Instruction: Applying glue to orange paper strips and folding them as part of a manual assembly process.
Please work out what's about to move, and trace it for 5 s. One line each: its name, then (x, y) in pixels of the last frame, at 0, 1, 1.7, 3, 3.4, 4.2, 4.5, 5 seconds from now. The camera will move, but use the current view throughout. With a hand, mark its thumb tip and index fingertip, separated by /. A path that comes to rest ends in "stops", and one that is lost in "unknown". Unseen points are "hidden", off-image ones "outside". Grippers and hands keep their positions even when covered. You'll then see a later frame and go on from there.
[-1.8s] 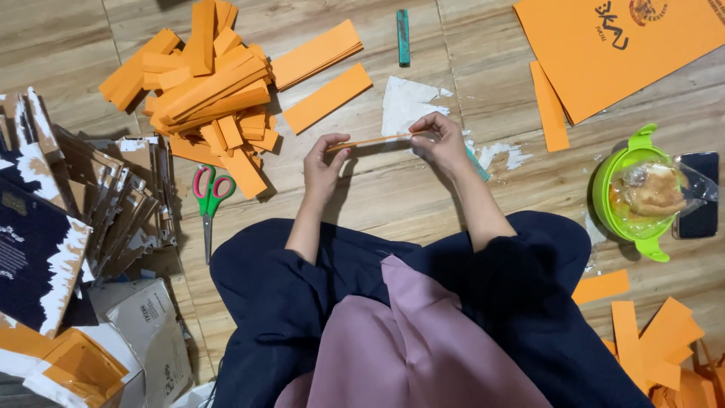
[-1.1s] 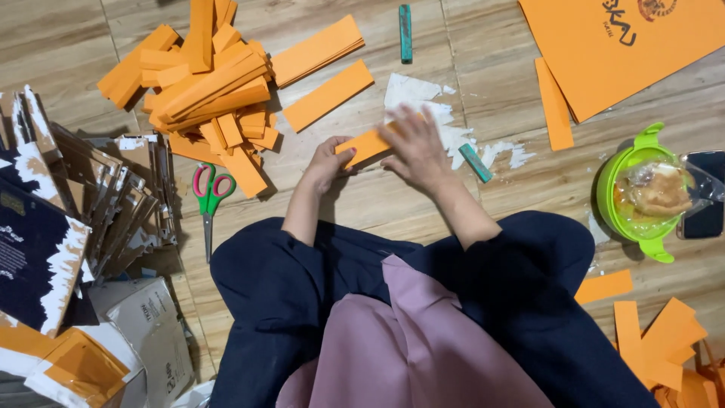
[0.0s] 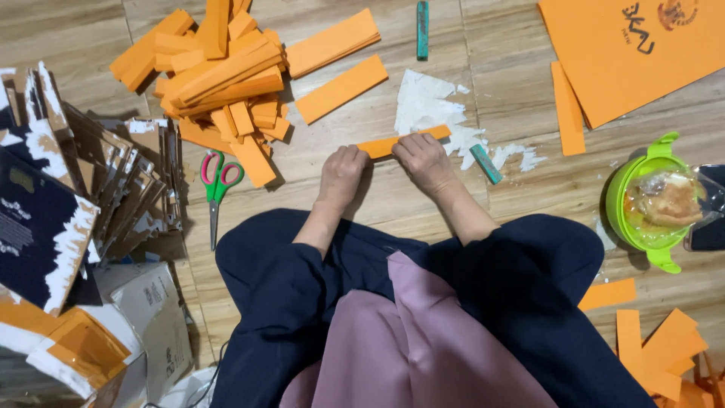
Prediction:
left hand: (369, 156)/(365, 161) (363, 151)/(361, 154) (377, 152)/(379, 120) (420, 174)/(409, 133) (424, 176)/(413, 134) (426, 175)/(415, 130) (425, 177)/(413, 132) (413, 182)/(399, 136)
right hand: (391, 149)/(398, 149) (390, 143)/(394, 143) (396, 135)/(397, 138) (419, 133)/(426, 132) (414, 133)/(423, 132) (432, 128)/(434, 127) (454, 124)/(448, 109) (396, 171)/(413, 127)

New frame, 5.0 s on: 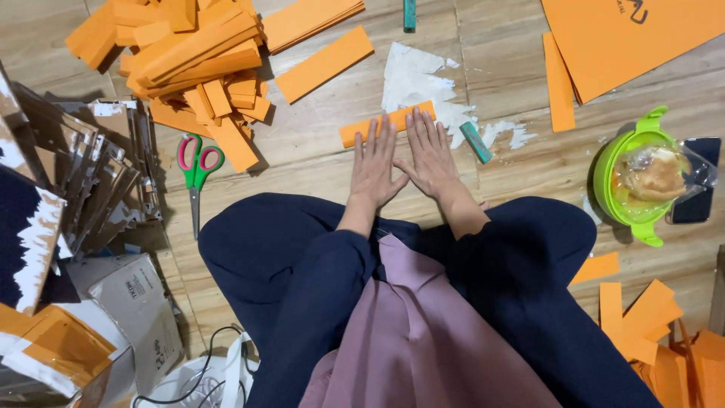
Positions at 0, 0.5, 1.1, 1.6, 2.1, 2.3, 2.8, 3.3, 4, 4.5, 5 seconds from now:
bunch of orange paper strips: (387, 125) (384, 128) (372, 120) (380, 116) stops
small teal rectangular tool: (476, 142) (476, 142) (476, 142) (476, 142) (455, 129) (402, 144) (385, 77) (394, 112) (415, 175) (406, 135) (388, 53)
left hand: (409, 173)/(395, 127) (361, 155)/(357, 135) (342, 97)/(350, 76) (389, 137)/(386, 97) (388, 153)/(384, 94) (390, 154)/(378, 91) (391, 158)/(376, 95) (390, 160)/(376, 90) (391, 159)/(379, 91) (392, 160)/(375, 90) (390, 164)/(371, 91)
right hand: (391, 163)/(408, 117) (397, 158)/(417, 115) (399, 140)/(402, 139) (395, 147)/(400, 160) (450, 136)/(454, 127) (401, 147)/(402, 138) (390, 81)/(387, 72) (399, 122)/(401, 112) (417, 170)/(414, 169) (404, 134)/(404, 135) (399, 60)/(392, 52)

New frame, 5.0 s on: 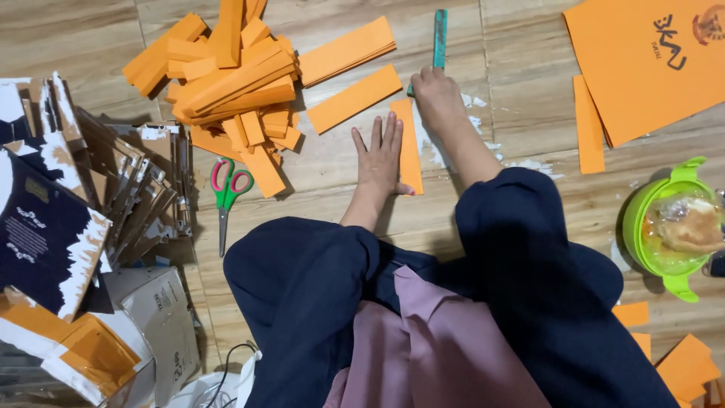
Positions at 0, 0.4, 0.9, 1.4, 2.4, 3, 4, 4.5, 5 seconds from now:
bunch of orange paper strips: (408, 146) (410, 143) (409, 145) (400, 170) (242, 84) stops
small teal rectangular tool: (416, 90) (425, 163) (433, 193) (454, 185) (494, 169) (492, 162) stops
bunch of orange paper strips: hidden hidden hidden hidden (359, 106) (359, 89) (360, 89) (361, 91) (355, 80)
left hand: (412, 193)/(397, 121) (413, 187)/(402, 120) (416, 190)/(404, 123) (399, 168)/(399, 145) (317, 126)/(306, 104) (332, 118)/(329, 112) (331, 117)/(330, 110) (330, 120)/(326, 107) (326, 117)/(325, 108)
right hand: (426, 93)/(420, 85) (430, 165)/(430, 159) (440, 191)/(436, 187) (449, 207)/(443, 208) (496, 174)/(505, 164) (487, 170)/(498, 161) stops

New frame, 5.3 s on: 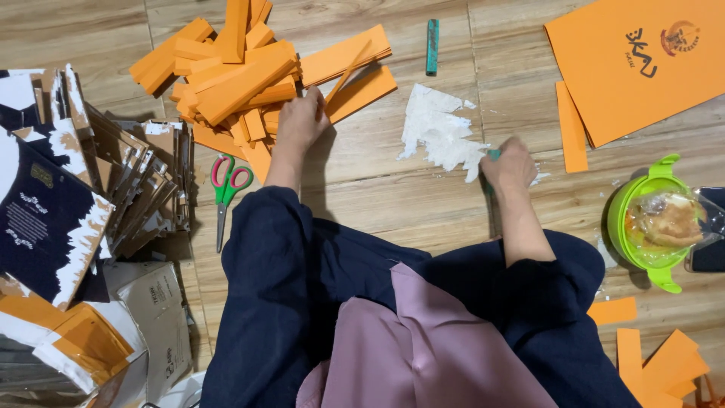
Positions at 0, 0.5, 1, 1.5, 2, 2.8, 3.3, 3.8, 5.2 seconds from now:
small teal rectangular tool: (494, 156) (507, 178) stops
bunch of orange paper strips: (346, 77) (413, 176) (412, 166) (403, 160) (404, 158) (417, 160) (414, 145) (417, 141) (428, 211)
left hand: (322, 114)/(321, 106) (383, 187)/(384, 183) (381, 170)/(385, 166) (333, 124)/(330, 115) (333, 120)/(332, 116) (392, 176)/(397, 163) (388, 159)/(366, 124) (387, 148)/(384, 132) (384, 209)/(385, 196)
right hand: (487, 157)/(501, 153) (448, 164)/(449, 161) (442, 163)/(442, 158) (439, 162)/(440, 155) (440, 162)/(440, 154) (449, 151)/(449, 156) (452, 147)/(452, 138) (440, 146)/(445, 131) (423, 202)/(422, 206)

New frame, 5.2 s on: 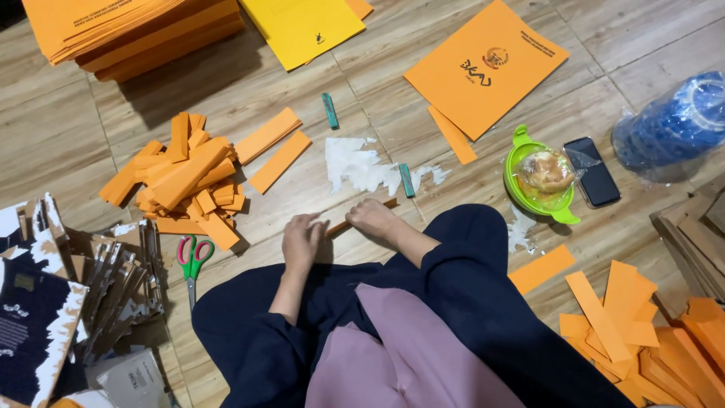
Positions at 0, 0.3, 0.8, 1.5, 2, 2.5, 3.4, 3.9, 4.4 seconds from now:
bunch of orange paper strips: (356, 219) (356, 217) (356, 215) (353, 219) (347, 221) (338, 196) (338, 181) (342, 184) (343, 185)
left hand: (321, 226)/(319, 217) (333, 228)/(333, 225) (326, 229)/(331, 227) (325, 233)/(329, 231) (321, 230)/(319, 230) (316, 219)/(313, 222) (315, 199)/(314, 203) stops
right hand: (353, 216)/(353, 220) (355, 215)/(355, 218) (354, 212)/(353, 213) (355, 216)/(352, 218) (349, 212)/(355, 212) (335, 201)/(344, 204) (335, 186)/(341, 187) (344, 192)/(346, 189) (346, 194)/(348, 189)

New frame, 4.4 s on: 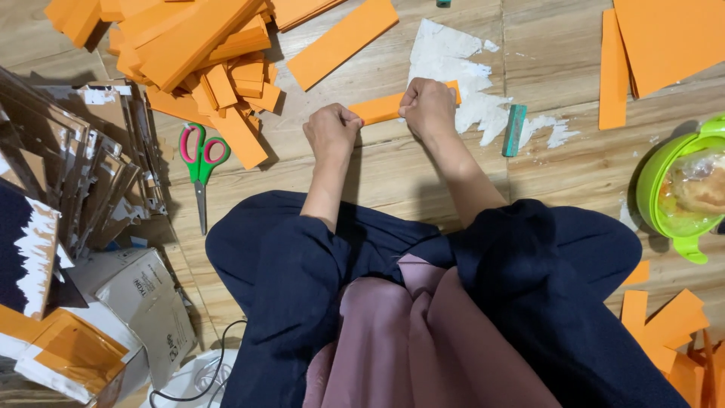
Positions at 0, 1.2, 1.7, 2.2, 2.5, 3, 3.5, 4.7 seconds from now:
left hand: (357, 124)/(356, 123) (435, 156)/(423, 103) (434, 156)/(423, 103) (433, 156)/(421, 103) (421, 163)/(419, 105) (414, 160)/(403, 103) (394, 152)/(370, 111) (409, 124)/(406, 84)
right hand: (400, 115)/(406, 110) (425, 105)/(431, 103) (442, 98)/(445, 101) (447, 100)/(449, 101) (431, 113)/(425, 115) (398, 151)/(414, 107) (402, 148)/(422, 102) (402, 144)/(416, 139)

